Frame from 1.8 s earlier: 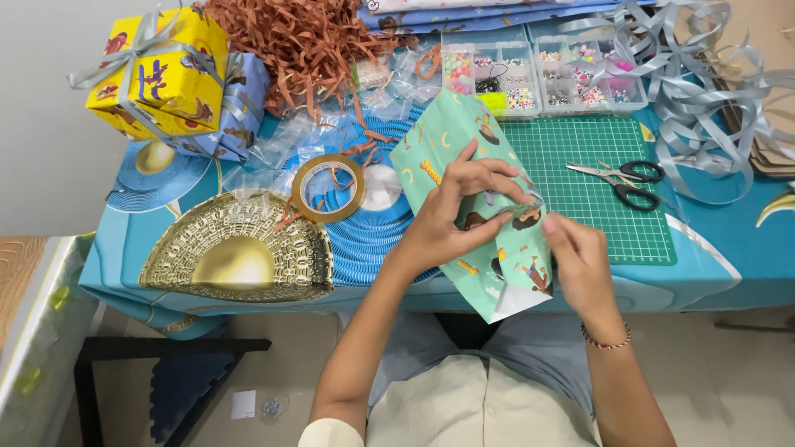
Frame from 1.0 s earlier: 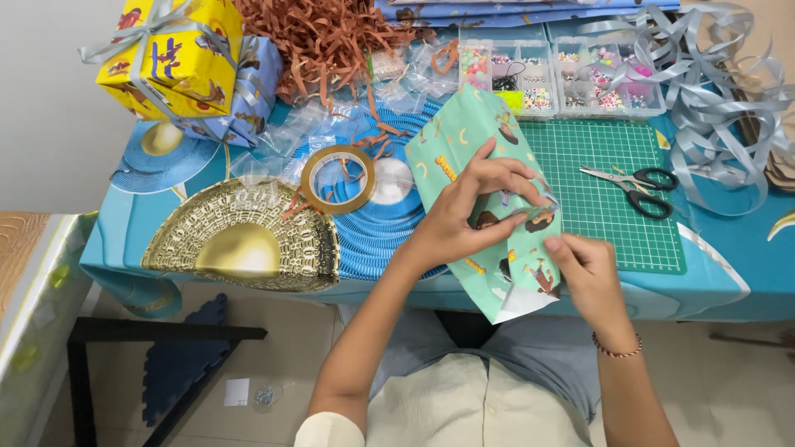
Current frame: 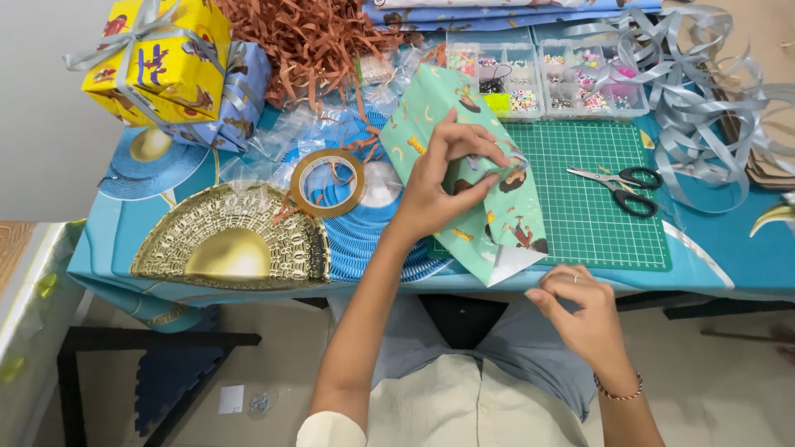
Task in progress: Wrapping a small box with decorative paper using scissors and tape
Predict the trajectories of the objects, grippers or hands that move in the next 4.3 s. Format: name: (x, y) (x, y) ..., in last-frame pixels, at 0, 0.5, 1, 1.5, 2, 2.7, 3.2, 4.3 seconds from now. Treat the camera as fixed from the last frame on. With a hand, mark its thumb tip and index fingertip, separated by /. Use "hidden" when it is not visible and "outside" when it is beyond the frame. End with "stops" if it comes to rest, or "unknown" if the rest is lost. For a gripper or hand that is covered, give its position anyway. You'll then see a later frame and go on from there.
box wrapped in mint green cartoon paper: (462, 171) (467, 173) (488, 177) (487, 174) (453, 195) stops
left hand: (498, 176)/(478, 148) (506, 175)/(525, 133) (540, 190)/(589, 166) (544, 199)/(539, 210) (498, 214)/(519, 224) (500, 217)/(523, 227) (502, 217)/(525, 226) (505, 224)/(506, 230)
right hand: (527, 292)/(549, 316) (536, 248)/(545, 273) (483, 287)/(515, 268) (487, 266)/(482, 257) (466, 284)/(481, 264) (471, 256)/(476, 257) (471, 288)/(483, 264) (472, 283)/(489, 262)

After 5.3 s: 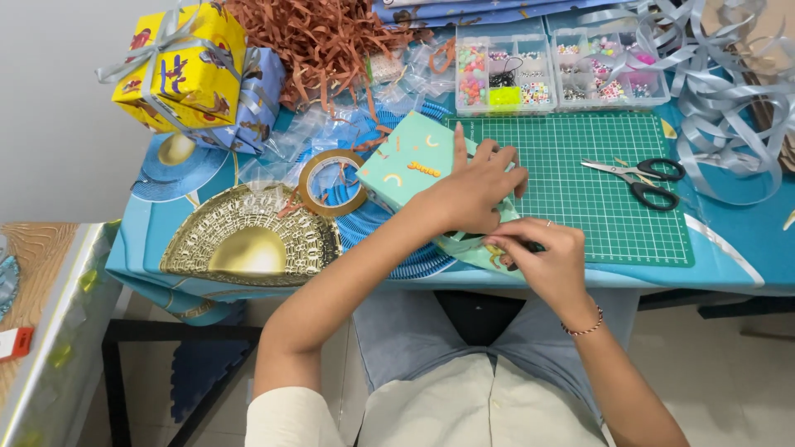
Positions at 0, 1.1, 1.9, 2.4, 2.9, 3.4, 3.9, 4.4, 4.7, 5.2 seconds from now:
box wrapped in mint green cartoon paper: (435, 184) (446, 186) (448, 189) (444, 186) (483, 134) (508, 167) (512, 169) (520, 173) stops
left hand: (490, 211)/(512, 196) (460, 233)/(526, 202) (482, 228)/(538, 216) (466, 223)/(537, 209) (480, 153)/(496, 31) (507, 170)/(477, 75) (506, 177)/(483, 102) (517, 233)/(482, 113) (511, 218)/(483, 117) (501, 201)/(474, 115)
right hand: (488, 235)/(492, 235) (503, 286)/(519, 279) (488, 275)/(461, 272) (491, 284)/(485, 289) (480, 220)/(549, 144) (533, 204)/(520, 139) (510, 217)/(516, 158) (547, 203)/(530, 162) (547, 203)/(529, 165) (588, 203)/(527, 164)

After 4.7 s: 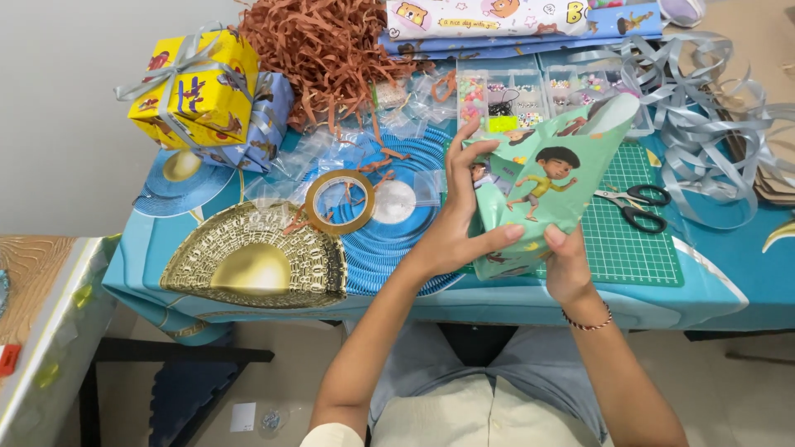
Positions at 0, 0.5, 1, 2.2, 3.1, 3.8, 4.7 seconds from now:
box wrapped in mint green cartoon paper: (528, 192) (527, 194) (530, 195) (527, 185) (517, 209) (505, 213) (498, 212)
left hand: (525, 237)/(497, 144) (515, 221)/(488, 141) (514, 220)/(491, 153) (518, 184)/(505, 162) (521, 188)/(524, 153) (508, 179)/(505, 172) (507, 185)/(496, 168)
right hand: (552, 224)/(534, 189) (591, 225)/(531, 187) (556, 253)/(524, 207) (566, 175)/(550, 138) (532, 198)/(530, 171) (537, 190)/(530, 158) (551, 224)/(522, 191)

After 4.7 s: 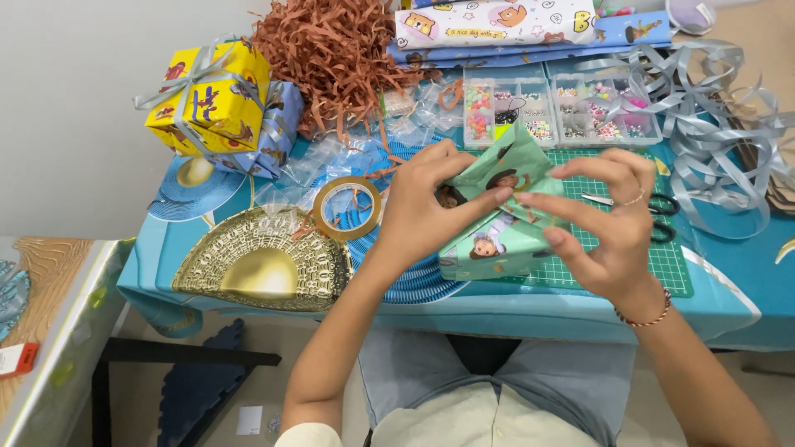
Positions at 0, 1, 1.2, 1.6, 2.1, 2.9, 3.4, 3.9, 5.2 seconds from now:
box wrapped in mint green cartoon paper: (499, 217) (507, 224) (505, 233) (506, 233) (510, 249) (508, 266) (504, 279) (499, 269) (507, 247)
left hand: (508, 190)/(498, 174) (513, 218)/(511, 173) (501, 215)/(504, 184) (469, 211)/(483, 188) (463, 223)/(476, 204) (488, 256)/(508, 244) (496, 316)/(501, 275) (477, 315)/(478, 271) (439, 249)/(433, 234)
right hand: (552, 230)/(523, 197) (524, 206)/(536, 174) (522, 204)/(532, 185) (537, 200)/(540, 195) (526, 219)/(517, 206) (547, 269)/(513, 245) (540, 275)/(509, 272) (563, 314)/(539, 201) (503, 290)/(512, 248)

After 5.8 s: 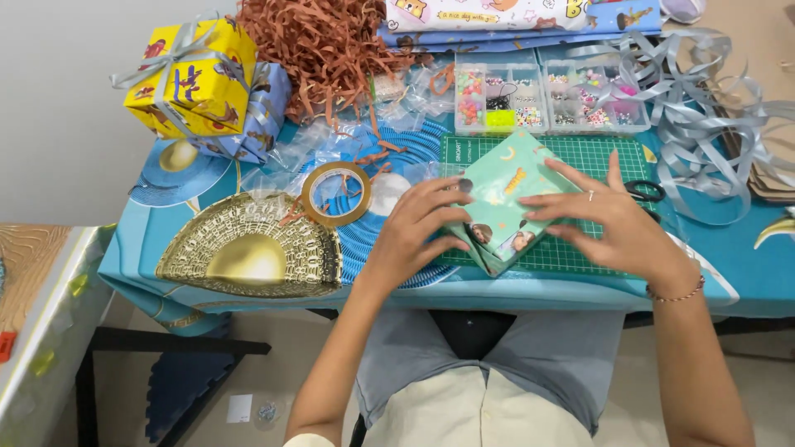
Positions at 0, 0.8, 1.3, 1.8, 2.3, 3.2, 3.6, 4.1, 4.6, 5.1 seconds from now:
left hand: (471, 244)/(467, 220) (471, 293)/(470, 291) (469, 302)/(467, 302) (445, 277)/(467, 263) (460, 263)/(476, 257) (479, 269)/(491, 272) (480, 271)/(492, 277) (490, 296)/(495, 286) (493, 305)/(493, 293) (491, 289)/(499, 271)
right hand: (552, 231)/(526, 221) (510, 256)/(505, 257) (497, 263)/(484, 228) (502, 251)/(488, 227) (490, 258)/(485, 230) (515, 271)/(521, 241) (495, 302)/(499, 272) (485, 297)/(495, 298) (491, 288)/(503, 297) (499, 264)/(511, 272)

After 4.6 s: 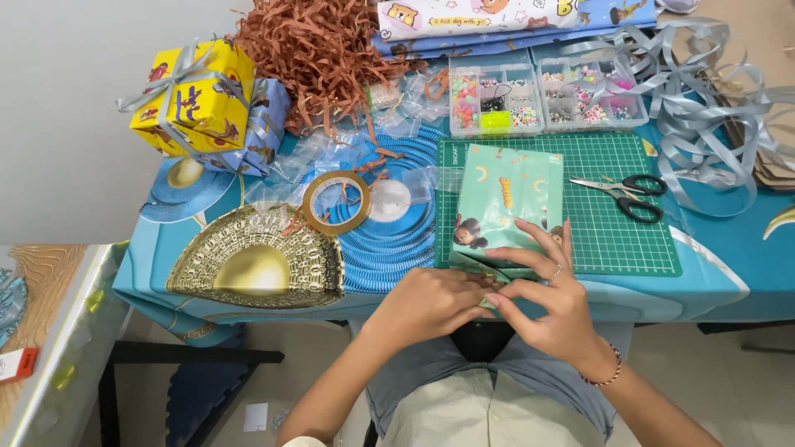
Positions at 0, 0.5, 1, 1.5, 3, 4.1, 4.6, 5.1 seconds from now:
left hand: (490, 310)/(490, 297) (488, 294)/(494, 276) (475, 292)/(484, 278) (484, 286)/(486, 286) (499, 288)/(496, 282) (495, 258)/(494, 251) stops
right hand: (486, 293)/(499, 302) (494, 269)/(506, 276) (496, 292)/(496, 279) (492, 298)/(497, 277) (499, 289)/(500, 287) (569, 262)/(578, 233) (640, 422)/(621, 432) (617, 386)/(645, 404)

